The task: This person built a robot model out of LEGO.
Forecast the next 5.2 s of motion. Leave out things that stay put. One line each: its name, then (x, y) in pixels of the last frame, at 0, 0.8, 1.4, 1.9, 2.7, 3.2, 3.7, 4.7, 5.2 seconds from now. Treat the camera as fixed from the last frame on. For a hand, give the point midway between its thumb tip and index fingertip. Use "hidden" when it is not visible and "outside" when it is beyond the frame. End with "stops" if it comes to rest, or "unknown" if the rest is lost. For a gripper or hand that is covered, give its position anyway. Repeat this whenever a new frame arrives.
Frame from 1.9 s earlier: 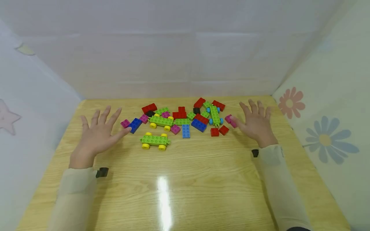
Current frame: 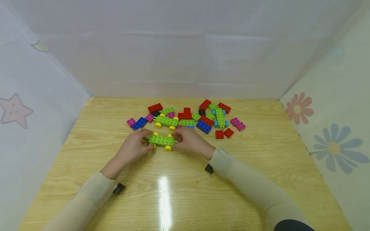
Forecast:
green toy car base with yellow wheels: (162, 141) (164, 142) (163, 144) (163, 145) (172, 147) stops
left hand: (149, 139) (150, 140) (153, 152) (158, 154) (164, 155) stops
right hand: (166, 142) (167, 142) (166, 147) (166, 149) (171, 154) (171, 156) (171, 157) (177, 130) (175, 129)

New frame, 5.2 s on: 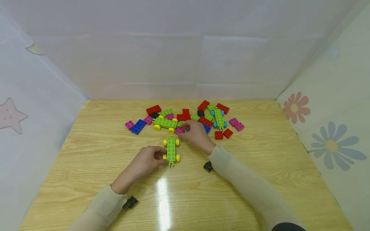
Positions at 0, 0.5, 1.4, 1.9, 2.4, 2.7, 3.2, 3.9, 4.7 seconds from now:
small pink square brick: (179, 131) (180, 131) (181, 131) (177, 133) (174, 137) (172, 141) (171, 142) stops
right hand: (174, 131) (173, 132) (174, 132) (170, 134) (167, 139) (166, 141) (165, 143) stops

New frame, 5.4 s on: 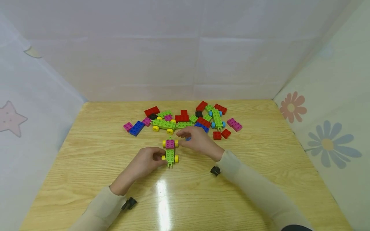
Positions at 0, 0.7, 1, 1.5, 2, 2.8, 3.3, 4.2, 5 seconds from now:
right hand: (173, 139) (178, 128) (178, 125) (178, 123) (178, 124) (174, 127) (177, 126) (179, 130) (175, 123)

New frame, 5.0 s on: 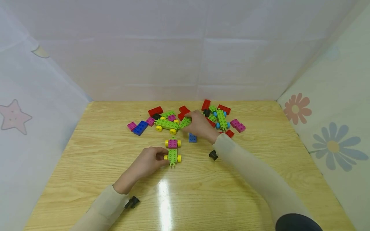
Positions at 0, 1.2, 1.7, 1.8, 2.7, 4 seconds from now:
lime green rectangular brick: (185, 123) (174, 137) (173, 142) stops
right hand: (178, 123) (167, 137) (166, 142) stops

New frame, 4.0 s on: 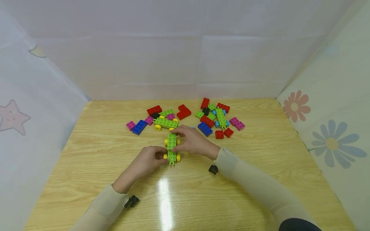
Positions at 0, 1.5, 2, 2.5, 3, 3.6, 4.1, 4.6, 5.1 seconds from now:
right hand: (166, 141) (172, 129) (177, 126) (191, 123) (214, 123) (226, 129) (224, 132) stops

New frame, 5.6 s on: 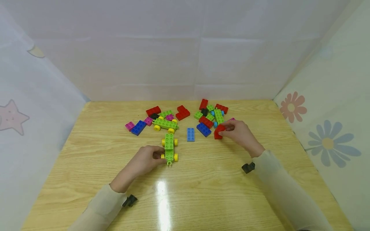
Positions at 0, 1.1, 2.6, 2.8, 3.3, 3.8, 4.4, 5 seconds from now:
green toy car base with yellow wheels: (169, 154) (170, 154) (169, 154) (170, 154) (170, 154) (166, 155) (163, 154) (161, 154)
lime green rectangular brick: (169, 141) (169, 141) (169, 144) (169, 144) (169, 145) (167, 144) (164, 143) (161, 142)
small red square brick: (220, 129) (177, 130) (169, 136) (169, 135) (169, 136) (166, 135) (165, 135) (162, 133)
left hand: (161, 157) (162, 156) (163, 145) (163, 145) (163, 145) (160, 145) (157, 144) (154, 143)
right hand: (215, 129) (172, 131) (164, 137) (164, 137) (164, 137) (161, 136) (165, 135) (161, 135)

